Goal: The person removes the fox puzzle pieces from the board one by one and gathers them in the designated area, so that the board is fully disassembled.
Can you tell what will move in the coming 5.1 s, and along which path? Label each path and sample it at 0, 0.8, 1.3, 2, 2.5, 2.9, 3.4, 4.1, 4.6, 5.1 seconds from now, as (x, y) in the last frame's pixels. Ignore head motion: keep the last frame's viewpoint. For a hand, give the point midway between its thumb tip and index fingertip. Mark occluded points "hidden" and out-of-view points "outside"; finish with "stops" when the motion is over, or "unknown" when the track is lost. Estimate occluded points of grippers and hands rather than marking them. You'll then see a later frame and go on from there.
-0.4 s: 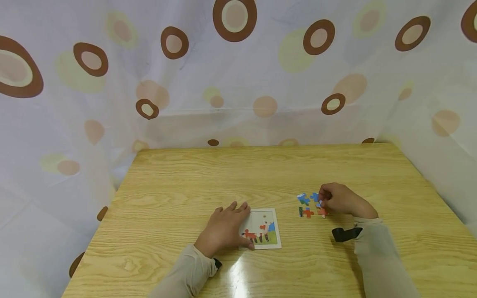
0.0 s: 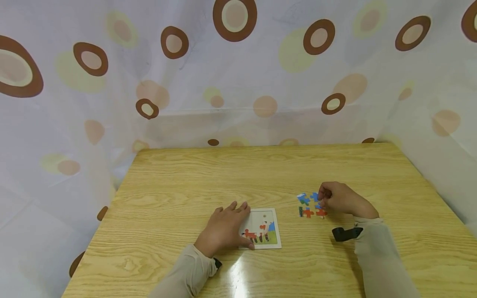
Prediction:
right hand: (322, 199) (301, 197) (290, 202) (279, 209) (272, 214) (271, 221) (270, 224) stops

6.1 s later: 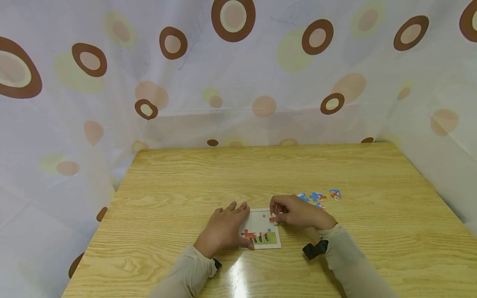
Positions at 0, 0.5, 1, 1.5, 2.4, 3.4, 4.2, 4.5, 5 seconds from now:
blue, white and red edge puzzle piece: (274, 219) (286, 212) (293, 209) (306, 204) (328, 200) (336, 208) stops
right hand: (277, 214) (287, 207) (294, 203) (305, 198) (328, 194) (337, 204) (337, 200) (326, 199) (307, 200)

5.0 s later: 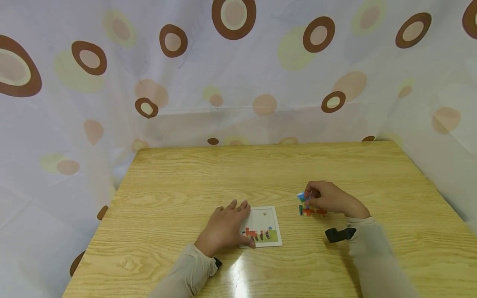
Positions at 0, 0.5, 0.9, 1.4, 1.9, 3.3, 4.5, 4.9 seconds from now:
red and green corner puzzle piece: (249, 233) (249, 233) (249, 233) (249, 233) (251, 236) (250, 235) (275, 225) (285, 221)
right hand: (308, 199) (295, 202) (279, 212) (261, 227) (257, 232) (257, 229) (279, 216) (289, 212)

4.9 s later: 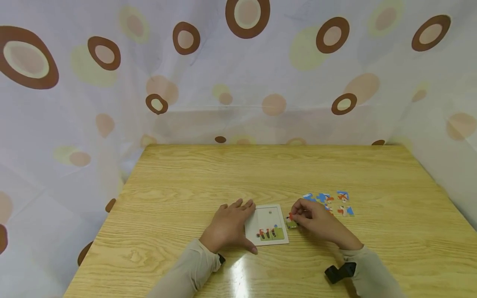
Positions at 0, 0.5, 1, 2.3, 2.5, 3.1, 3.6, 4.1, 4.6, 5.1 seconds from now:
red and green corner puzzle piece: (291, 222) (304, 221) (313, 223) hidden hidden (312, 225) stops
right hand: (295, 213) (307, 214) (314, 218) (301, 218) (294, 217) (267, 226) (260, 231) (263, 234) stops

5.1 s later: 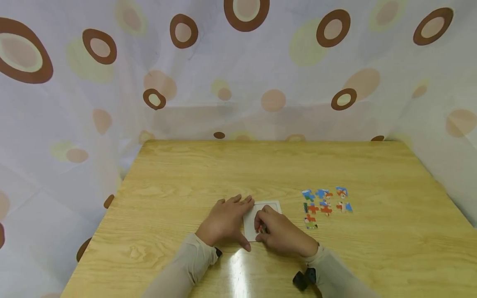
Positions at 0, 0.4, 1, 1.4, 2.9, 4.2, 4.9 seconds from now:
fox-legs edge puzzle piece: (263, 229) (263, 228) (263, 229) (264, 226) (334, 217) (332, 221) hidden
right hand: (262, 230) (262, 229) (261, 228) (263, 227) (327, 214) (324, 218) (303, 213)

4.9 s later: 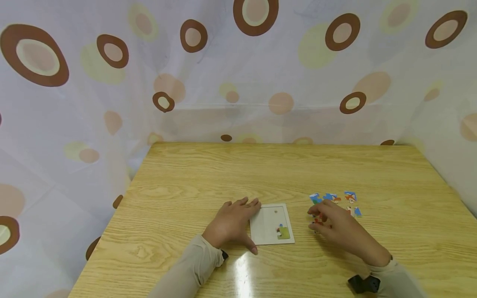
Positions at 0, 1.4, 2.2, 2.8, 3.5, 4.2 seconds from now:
green grass corner puzzle piece: (284, 233) (283, 233) (282, 233) (283, 232) (330, 225) (361, 226)
right hand: (310, 217) (287, 231) (286, 226) (287, 224) (333, 217) (363, 218)

